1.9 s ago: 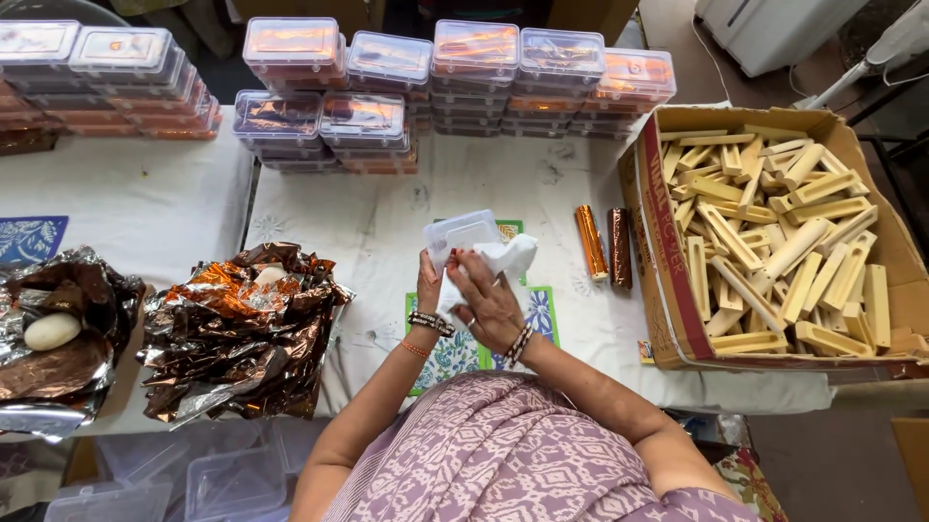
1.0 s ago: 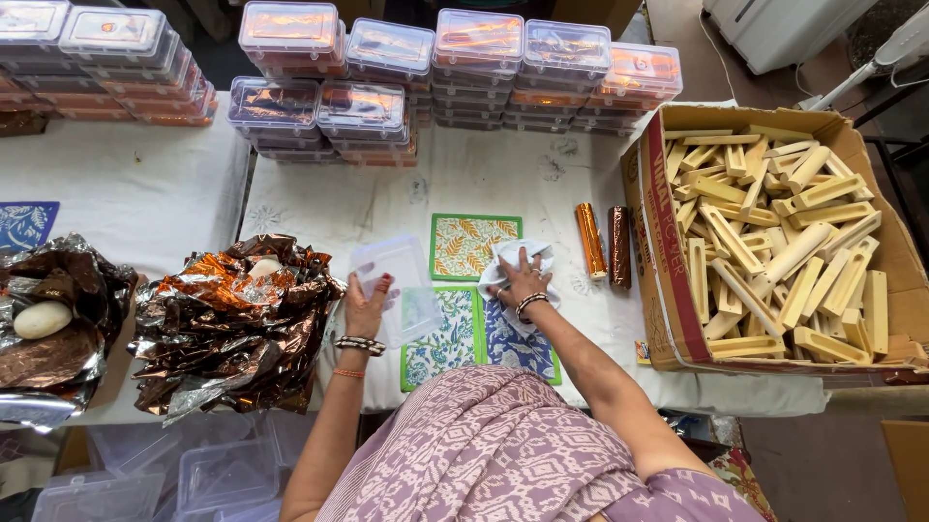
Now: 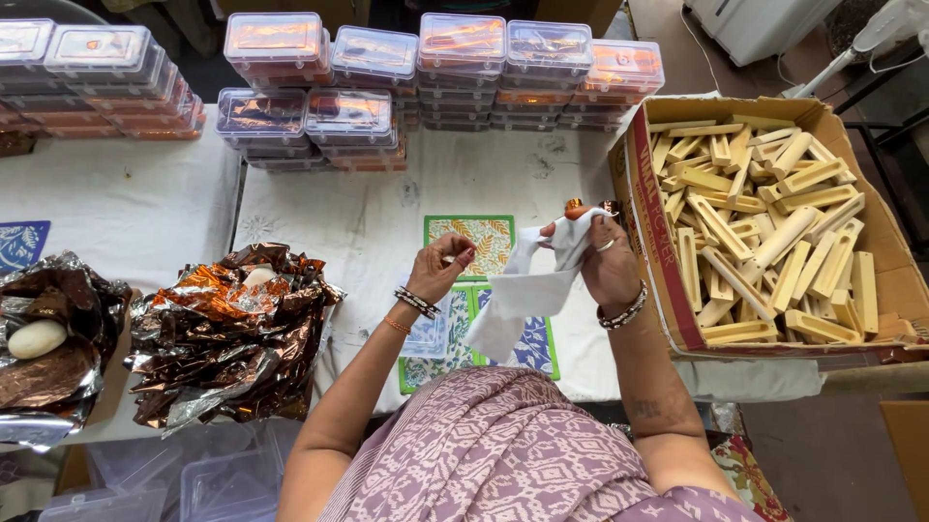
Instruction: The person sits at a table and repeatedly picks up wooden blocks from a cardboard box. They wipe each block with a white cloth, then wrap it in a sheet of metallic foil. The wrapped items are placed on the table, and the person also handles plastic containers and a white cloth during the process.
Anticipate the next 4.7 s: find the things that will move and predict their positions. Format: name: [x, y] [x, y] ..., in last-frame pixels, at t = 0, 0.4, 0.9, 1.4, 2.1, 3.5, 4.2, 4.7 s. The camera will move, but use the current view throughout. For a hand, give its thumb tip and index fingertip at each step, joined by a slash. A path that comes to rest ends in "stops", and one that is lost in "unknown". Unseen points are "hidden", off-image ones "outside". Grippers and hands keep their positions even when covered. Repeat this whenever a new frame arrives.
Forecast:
large white cloth: [530, 287] [517, 265] [476, 299] [459, 322] [470, 286] [484, 269] [482, 325] [490, 339]
left hand: [475, 257]/[476, 252] [481, 261]/[478, 242] [486, 273]/[494, 267] [480, 309]/[496, 272] [445, 293]/[459, 257] [436, 259]/[425, 242] [471, 300]/[454, 292] [471, 327]/[429, 323]
right hand: [604, 216]/[569, 215] [577, 229]/[573, 221] [523, 266]/[499, 245] [487, 314]/[463, 273] [507, 285]/[507, 269] [558, 287]/[564, 277] [507, 296]/[527, 305] [525, 305]/[545, 313]

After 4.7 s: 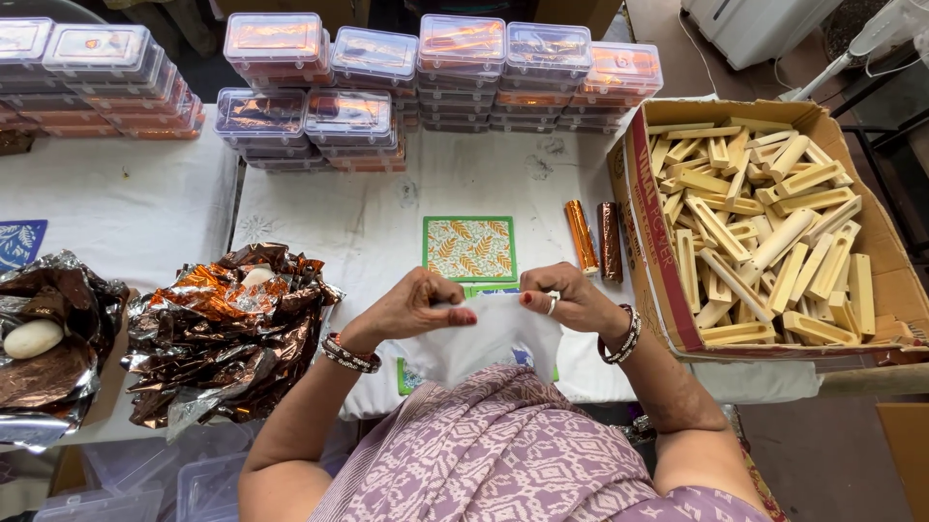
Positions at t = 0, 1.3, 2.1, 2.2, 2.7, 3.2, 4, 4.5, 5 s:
large white cloth: [489, 334] [510, 342] [507, 341] [523, 338] [560, 427] [524, 412] [493, 336] [489, 390] [805, 270]
left hand: [471, 322]/[429, 318] [477, 308]/[452, 316] [491, 337]/[476, 323] [498, 362]/[488, 348] outside/[431, 510] [479, 511]/[481, 496] [511, 329]/[465, 326] [504, 382]/[465, 374] [101, 194]/[127, 218]
right hand: [524, 299]/[545, 308] [565, 323]/[576, 326] [547, 305]/[547, 306] [582, 336]/[578, 332] [672, 506]/[689, 494] [649, 510]/[629, 503] [563, 268]/[548, 279] [568, 359]/[568, 366] [924, 244]/[902, 272]

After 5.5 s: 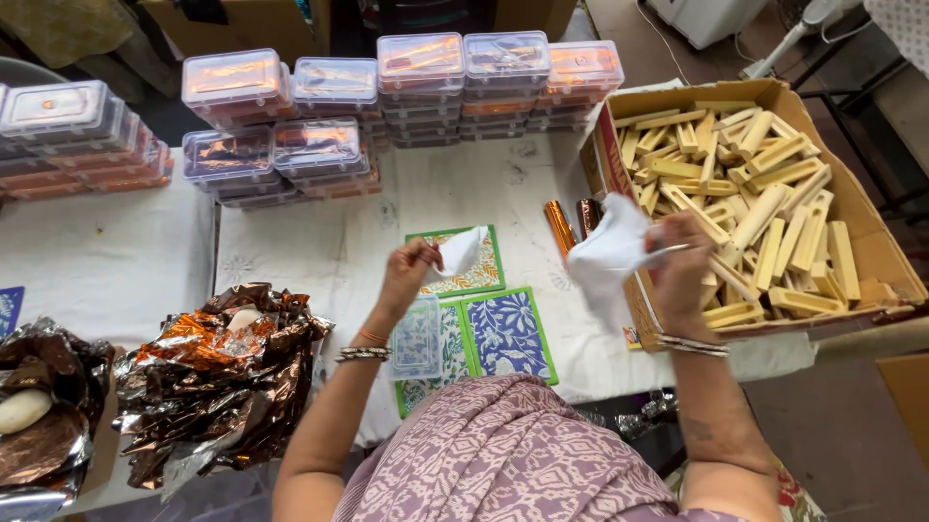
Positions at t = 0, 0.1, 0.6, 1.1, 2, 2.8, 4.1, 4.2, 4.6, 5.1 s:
clear plastic hinged container: [417, 339] [417, 339] [417, 339] [417, 339] [417, 339] [417, 339] [466, 276] [481, 288] [478, 281] [512, 292]
large white cloth: [610, 257] [585, 267] [539, 313] [796, 222] [872, 285] stops
small white cloth piece: [460, 251] [467, 270] [426, 282] [437, 301] [510, 278] [473, 303] [472, 263] [477, 238] [495, 293] [500, 210]
left hand: [432, 248]/[434, 263] [451, 265]/[445, 283] [449, 290]/[436, 303] [475, 301]/[459, 313] [462, 255]/[470, 262] [465, 307]/[460, 284] [452, 270]/[428, 268] [469, 274]/[441, 268] [453, 273]/[425, 266] [495, 273]/[464, 259]
right hand: [670, 219]/[662, 229] [606, 239]/[613, 243] [552, 319]/[550, 302] [812, 249]/[801, 227] [550, 254]/[501, 257] [467, 339]/[452, 303] [468, 292]/[454, 263] [470, 261]/[457, 233] [488, 323]/[475, 293] [492, 228]/[488, 196]

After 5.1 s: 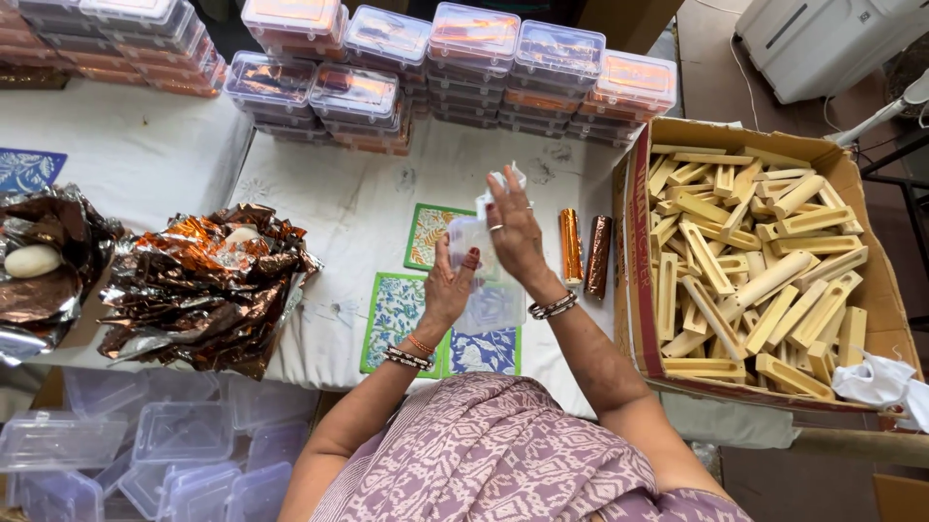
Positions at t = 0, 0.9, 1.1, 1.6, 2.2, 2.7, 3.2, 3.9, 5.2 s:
clear plastic hinged container: [482, 271] [425, 249] [384, 224] [402, 210] [446, 232] [418, 231] [408, 228] [450, 237] [427, 216]
small white cloth piece: [501, 193] [470, 198] [437, 246] [463, 243] [414, 216] [458, 209] [468, 191] [420, 197] [500, 230]
left hand: [477, 253]/[456, 233] [424, 237]/[416, 221] [371, 214]/[368, 199] [367, 209]/[381, 193] [419, 225]/[422, 220] [407, 227]/[409, 219] [398, 220]/[402, 207] [414, 236]/[423, 222] [394, 225]/[388, 208]
right hand: [489, 209]/[492, 176] [473, 201]/[471, 189] [434, 249]/[442, 230] [443, 254]/[464, 217] [408, 258]/[419, 220] [435, 232]/[446, 199] [447, 216]/[458, 180] [410, 229]/[408, 192] [492, 227]/[483, 223]

